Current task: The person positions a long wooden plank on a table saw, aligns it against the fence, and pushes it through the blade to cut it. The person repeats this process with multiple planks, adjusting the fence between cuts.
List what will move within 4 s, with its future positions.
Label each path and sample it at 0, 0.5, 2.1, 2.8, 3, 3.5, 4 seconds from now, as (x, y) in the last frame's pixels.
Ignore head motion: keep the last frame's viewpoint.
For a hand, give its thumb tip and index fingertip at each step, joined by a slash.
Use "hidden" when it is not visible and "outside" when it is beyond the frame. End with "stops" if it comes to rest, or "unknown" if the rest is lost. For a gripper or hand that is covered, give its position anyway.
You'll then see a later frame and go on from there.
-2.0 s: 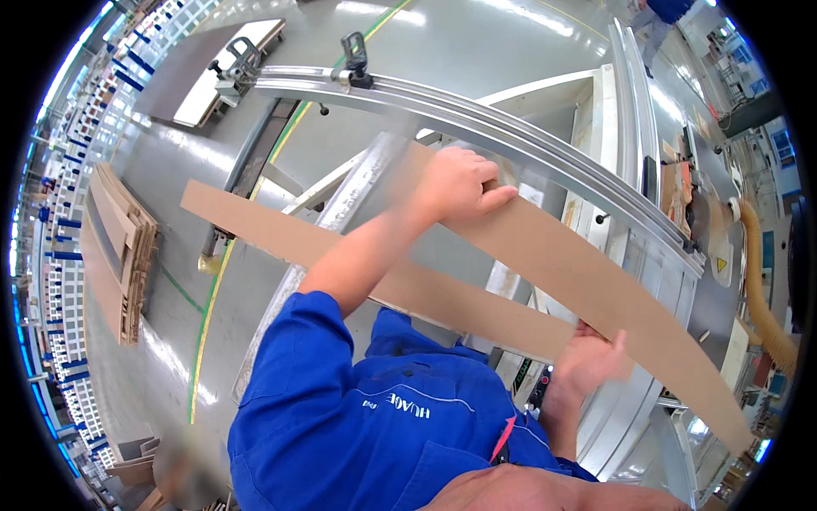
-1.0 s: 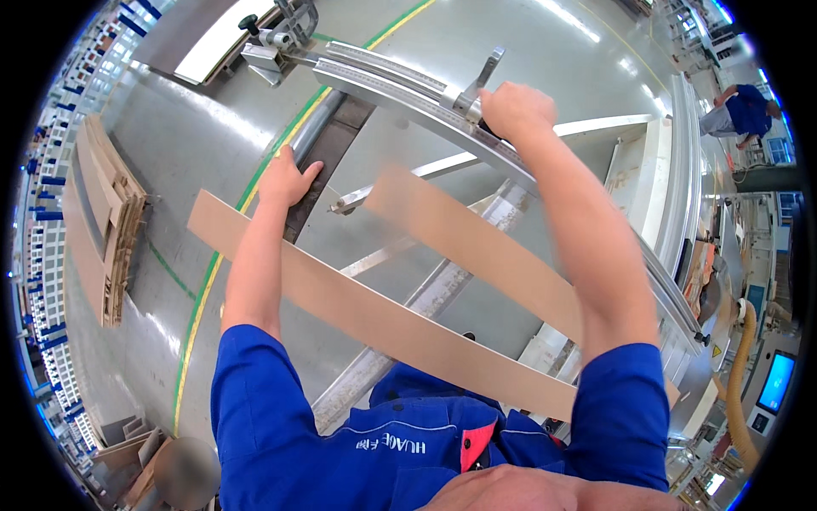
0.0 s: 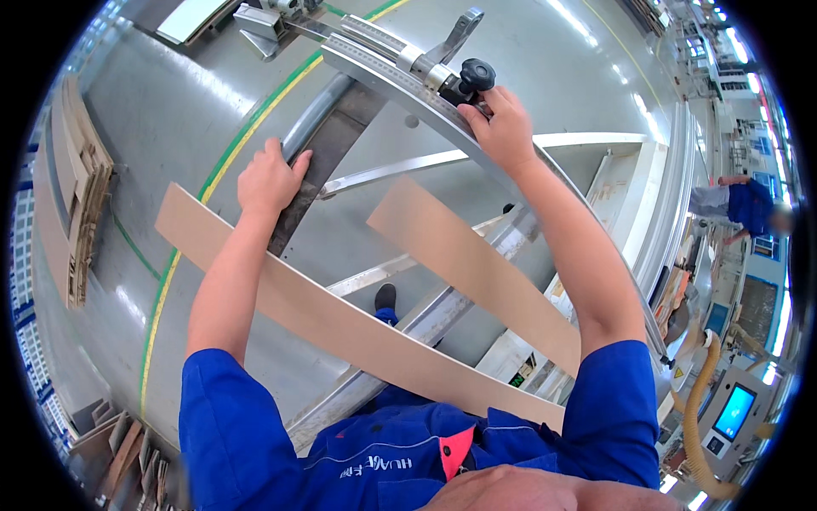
long tan wooden plank: (492, 281) (492, 281) (492, 281) (492, 281) (504, 292) (533, 315) (539, 269)
metal flip stop with black knob: (453, 77) (449, 77) (440, 68) (442, 67) (450, 68) (554, 186) (554, 186)
left hand: (307, 155)/(275, 154) (307, 156)/(276, 153) (309, 157)/(280, 156) (398, 84)/(368, 37) (463, 9)/(439, 11) (459, 273)/(476, 227) (537, 285)/(560, 275)
right hand: (464, 110)/(476, 99) (462, 107)/(477, 94) (449, 60)/(477, 68) (554, 293)/(580, 273) (572, 363)/(593, 358) (564, 369)/(589, 365) (583, 348)/(604, 348)

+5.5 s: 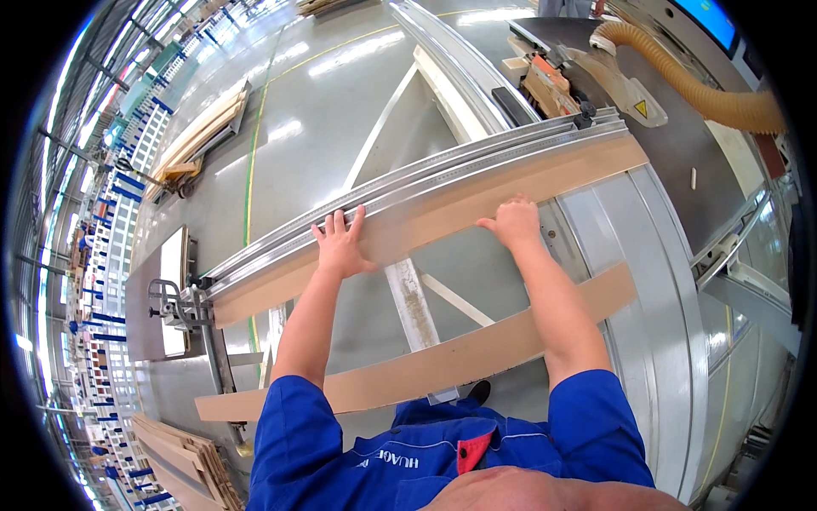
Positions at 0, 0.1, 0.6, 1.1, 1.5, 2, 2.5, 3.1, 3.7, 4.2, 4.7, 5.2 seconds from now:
long tan wooden plank: (428, 221) (427, 221) (425, 225) (426, 232) (431, 230) (446, 175) (433, 167) (423, 175) (461, 181) (536, 173) (634, 219) (634, 219)
long tan wooden plank: (431, 370) (431, 370) (431, 370) (431, 370) (431, 370) (431, 370) (431, 370) (431, 370) (431, 370) (431, 370) (501, 314) (448, 312)
aluminium sliding saw table with crosscut fence: (625, 249) (625, 248) (628, 258) (633, 260) (638, 252) (617, 238) (588, 227) (593, 239) (603, 239) (600, 289) (587, 328) (588, 329)
left hand: (373, 270)/(359, 207) (372, 269)/(358, 207) (375, 271)/(363, 211) (376, 275)/(366, 216) (376, 280)/(366, 219) (322, 257)/(316, 196) (324, 233)/(323, 180) (338, 243)/(327, 190) (339, 266)/(349, 235) (426, 210)/(441, 185) (514, 287)/(526, 260) (476, 293)/(478, 261)
right hand: (480, 225)/(509, 216) (479, 224)/(509, 215) (480, 228)/(514, 218) (483, 234)/(516, 223) (500, 231)/(527, 205) (463, 198)/(483, 180) (451, 188)/(472, 165) (498, 222)/(517, 198) (628, 462)/(611, 465) (617, 480)/(589, 498) (590, 504)/outside (598, 509)/outside

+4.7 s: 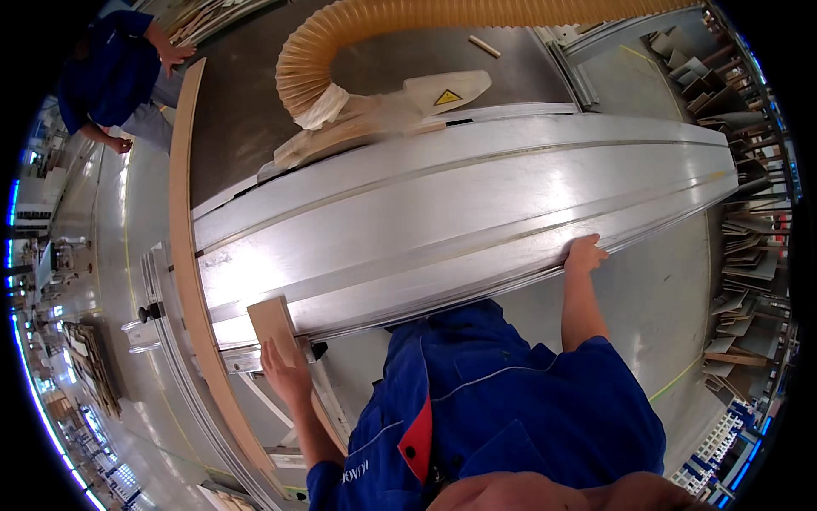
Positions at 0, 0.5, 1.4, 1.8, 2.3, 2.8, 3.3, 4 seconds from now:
long tan wooden plank: (300, 402) (307, 425) (326, 443) (326, 443) (326, 453) (332, 462) (360, 483) (451, 499)
aluminium sliding saw table with crosscut fence: (370, 230) (367, 235) (363, 242) (363, 242) (363, 242) (336, 245) (341, 255) (432, 279)
small wooden offcut: (428, 129) (428, 129) (428, 148) (458, 150) (348, 62) stops
left hand: (294, 352)/(266, 338) (308, 372)/(275, 370) (361, 403)/(332, 404) (365, 403)/(337, 403) (358, 417)/(323, 428) (344, 440)/(305, 457) (367, 445)/(325, 463) (464, 457)/(420, 484)
right hand: (596, 235)/(607, 259) (607, 223)/(623, 227) (453, 149)/(451, 147) (470, 154)/(471, 142) (536, 101)/(547, 77) (591, 251)/(595, 242) (625, 254)/(625, 241) (609, 280)/(613, 277)

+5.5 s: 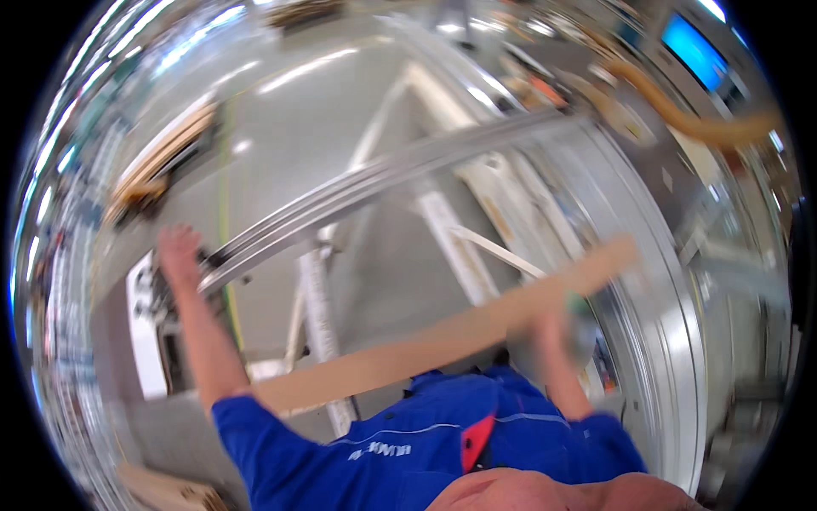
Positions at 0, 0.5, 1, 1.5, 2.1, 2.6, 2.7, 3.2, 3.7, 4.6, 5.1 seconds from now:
long tan wooden plank: (428, 347) (484, 286) (472, 231) (457, 195) (472, 181) (477, 176) (473, 175) (463, 185) (462, 186) (465, 186) (471, 191)
metal flip stop with black knob: (202, 262) (180, 267) stops
aluminium sliding saw table with crosscut fence: (638, 249) (638, 249) (638, 249) (638, 249) (630, 226) (631, 223) (631, 222) (636, 220) (638, 217) (635, 213) (639, 219)
left hand: (176, 232)/(169, 229) (414, 370)/(400, 363) (356, 280)/(363, 274) (347, 241)/(355, 237) (382, 227)/(394, 225) (384, 223)/(401, 220) (383, 224)/(399, 221) (377, 228)/(389, 226) (380, 227)/(391, 227) (385, 226)/(395, 227) (380, 234)/(393, 231)
right hand: (544, 306)/(538, 307) (567, 258)/(575, 261) (567, 223)/(583, 186) (555, 181)/(578, 162) (559, 176)/(581, 160) (561, 172)/(581, 159) (560, 173)/(580, 160) (560, 176)/(580, 162) (559, 178)/(577, 163) (558, 175)/(576, 161) (576, 174)/(587, 159)

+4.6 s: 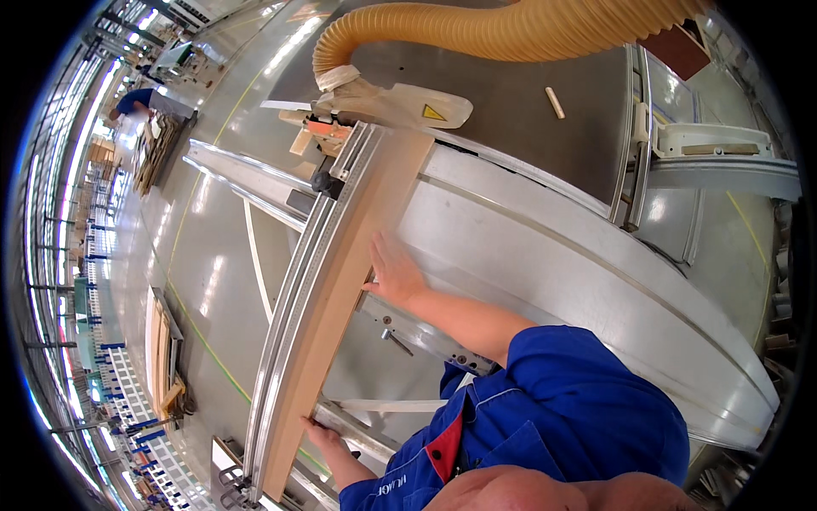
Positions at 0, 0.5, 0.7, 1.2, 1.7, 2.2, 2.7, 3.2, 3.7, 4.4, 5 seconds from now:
long tan wooden plank: (332, 317) (336, 323) (336, 323) (335, 340) (326, 341) (305, 336) (298, 334) (316, 342) (341, 305) (333, 298) (326, 323)
aluminium sliding saw table with crosscut fence: (485, 249) (496, 252) (495, 253) (480, 234) (474, 229) (452, 221) (444, 218) (467, 230) (493, 242) (486, 237) (476, 229)
left hand: (298, 418)/(308, 404) (300, 424)/(309, 410) (300, 425)/(308, 411) (310, 413)/(319, 407) (315, 404)/(320, 407) (298, 393)/(306, 398) (291, 388)/(299, 395) (306, 400)/(308, 403) (304, 413)/(311, 401) (302, 399)/(314, 387) (303, 397)/(315, 394)
right hand: (365, 289)/(375, 244) (384, 264)/(386, 225) (384, 264)/(387, 225) (394, 258)/(391, 220) (391, 253)/(390, 215) (371, 242)/(369, 206) (364, 239)/(362, 204) (382, 248)/(380, 213) (390, 249)/(392, 215) (384, 244)/(386, 209) (384, 243)/(383, 208)

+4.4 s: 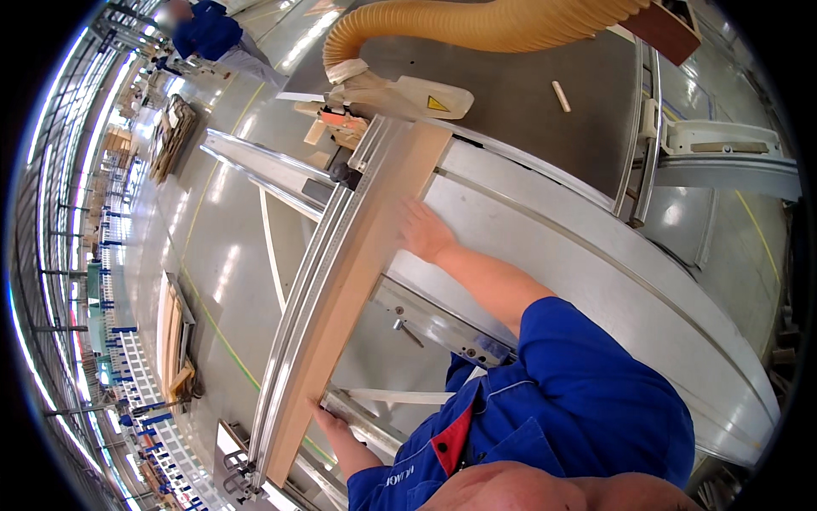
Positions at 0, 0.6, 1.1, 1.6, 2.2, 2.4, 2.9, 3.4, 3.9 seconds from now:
long tan wooden plank: (342, 299) (334, 323) (340, 322) (335, 332) (363, 356) (366, 356) (358, 350) (336, 335) (325, 327)
aluminium sliding saw table with crosscut fence: (500, 240) (493, 230) (498, 222) (497, 232) (535, 252) (539, 252) (528, 247) (499, 234) (482, 225)
left hand: (307, 398)/(321, 387) (309, 397)/(323, 394) (310, 395)/(319, 396) (313, 399)/(321, 399) (332, 434)/(337, 430) (335, 436)/(339, 427) (335, 414)/(339, 412) (322, 400)/(326, 402) (311, 391)/(314, 397)

